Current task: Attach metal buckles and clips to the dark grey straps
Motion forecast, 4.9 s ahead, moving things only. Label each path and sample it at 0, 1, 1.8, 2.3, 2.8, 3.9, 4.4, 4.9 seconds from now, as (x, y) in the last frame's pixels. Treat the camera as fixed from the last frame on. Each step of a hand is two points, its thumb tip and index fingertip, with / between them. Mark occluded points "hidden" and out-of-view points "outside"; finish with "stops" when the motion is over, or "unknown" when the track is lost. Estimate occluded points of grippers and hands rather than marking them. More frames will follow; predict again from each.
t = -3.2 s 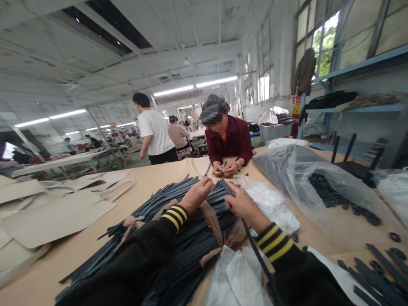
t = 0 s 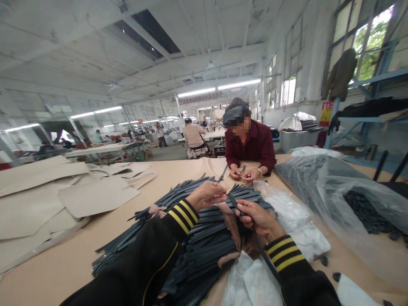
long dark grey strap: (254, 236) (255, 238) (237, 223) hidden hidden (240, 222) (240, 224) (244, 225)
gold metal buckle: (228, 192) (231, 202) (229, 207) (224, 199) (226, 199) (228, 206) (228, 206) (231, 206)
left hand: (228, 191)/(225, 191) (230, 200)/(227, 199) (228, 207)/(226, 205) (223, 202)/(225, 200) (224, 201)/(226, 200) (226, 205)/(229, 205) stops

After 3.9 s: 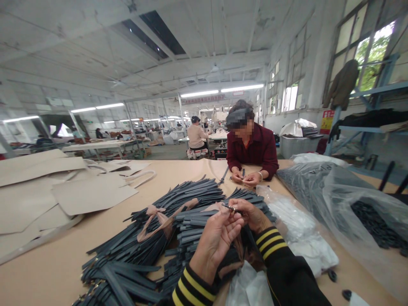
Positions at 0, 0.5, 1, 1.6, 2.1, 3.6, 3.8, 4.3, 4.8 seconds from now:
long dark grey strap: (245, 229) (246, 232) (249, 233) (245, 234) (244, 234) (246, 236) (249, 240) stops
gold metal buckle: (232, 211) (233, 211) (236, 211) (231, 214) (232, 215) (228, 218) stops
left hand: (230, 210)/(233, 210) (231, 211)/(234, 210) (233, 211)/(236, 212) (230, 213)/(233, 213) (229, 215)/(232, 214) (228, 216)/(226, 223) (229, 217)/(228, 224) (230, 217)/(226, 220) (228, 217)/(231, 221)
right hand: (232, 208)/(232, 209) (232, 209)/(233, 210) (234, 209)/(234, 210) (231, 210)/(233, 212) (230, 212)/(232, 213) (230, 218)/(230, 217) (229, 217)/(231, 218) (227, 219)/(229, 224) (229, 219)/(233, 222)

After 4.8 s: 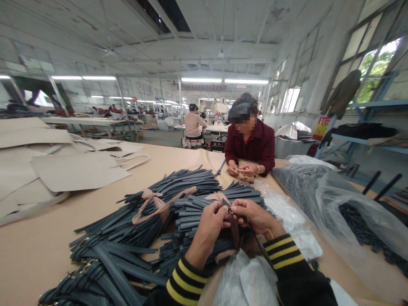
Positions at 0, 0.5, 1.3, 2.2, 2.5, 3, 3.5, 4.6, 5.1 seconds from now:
gold metal buckle: (230, 210) (228, 211) (230, 211) (230, 212) (230, 212) (229, 212) (229, 211) (233, 216) (232, 218)

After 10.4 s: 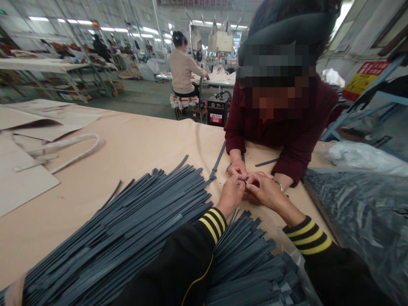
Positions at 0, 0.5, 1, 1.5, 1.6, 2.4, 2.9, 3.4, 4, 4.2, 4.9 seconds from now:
gold metal buckle: (247, 180) (251, 183) (259, 176) (261, 173) (260, 174) (259, 179) (257, 178) (258, 180) (250, 176) (244, 175) (245, 178)
dark grey strap with folded end: (249, 180) (248, 184) (254, 181) (256, 180) (258, 182) (256, 191) stops
left hand: (245, 184)/(247, 180) (248, 187)/(249, 183) (253, 189)/(252, 188) (255, 188)/(253, 189) (255, 186)/(254, 190) (255, 177)/(256, 174) (256, 176)/(257, 180) (257, 178)/(255, 180) (255, 178)/(251, 180) (250, 176)/(249, 180) (244, 178)/(245, 179)
right hand: (248, 184)/(249, 187) (252, 180)/(251, 183) (260, 173)/(260, 175) (261, 171)/(266, 173) (261, 173)/(265, 174) (261, 177)/(263, 176) (257, 176)/(252, 174) (256, 178)/(252, 176) (254, 177)/(251, 175) (248, 177)/(247, 180) (246, 177)/(248, 178)

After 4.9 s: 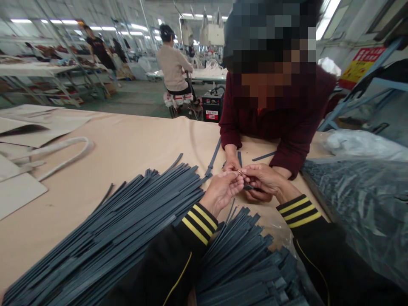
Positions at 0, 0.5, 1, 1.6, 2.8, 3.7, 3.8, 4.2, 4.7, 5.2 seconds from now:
gold metal buckle: (240, 173) (239, 175) (240, 176) (244, 179) (250, 187) (245, 186) (244, 186) (242, 185) stops
dark grey strap with folded end: (249, 187) (249, 187) (249, 187) (249, 187) (249, 187) (249, 187) (249, 187) (241, 189) stops
left hand: (239, 174)/(240, 175) (234, 174)/(239, 176) (236, 173)/(241, 176) (242, 178)/(246, 180) (249, 189)/(249, 189) (244, 188)/(243, 183) stops
right hand: (241, 173)/(243, 174) (240, 175)/(242, 176) (240, 175)/(242, 177) (249, 179)/(249, 180) (252, 184)/(255, 183) (243, 187)/(248, 186) (243, 187)/(247, 186) (242, 187)/(244, 183) (247, 185)/(244, 187) (245, 188)/(240, 188)

